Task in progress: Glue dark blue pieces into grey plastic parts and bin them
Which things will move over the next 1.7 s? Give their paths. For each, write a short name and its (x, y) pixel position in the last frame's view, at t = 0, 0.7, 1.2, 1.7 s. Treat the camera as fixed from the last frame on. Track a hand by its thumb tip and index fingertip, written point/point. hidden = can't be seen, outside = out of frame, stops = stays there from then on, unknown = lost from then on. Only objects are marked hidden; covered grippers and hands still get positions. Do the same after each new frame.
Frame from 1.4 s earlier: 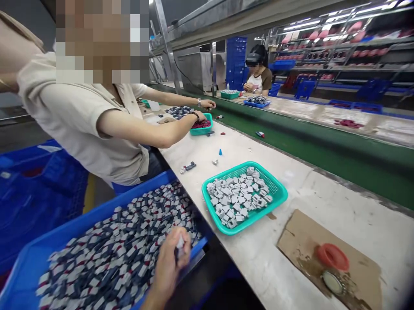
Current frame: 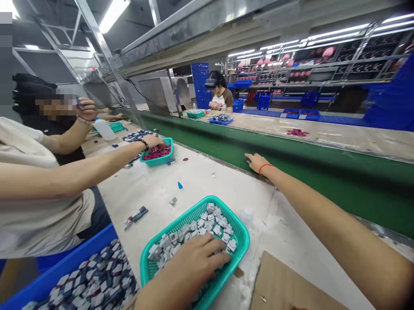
right hand: (245, 162)/(246, 158) outside/(373, 279) outside outside

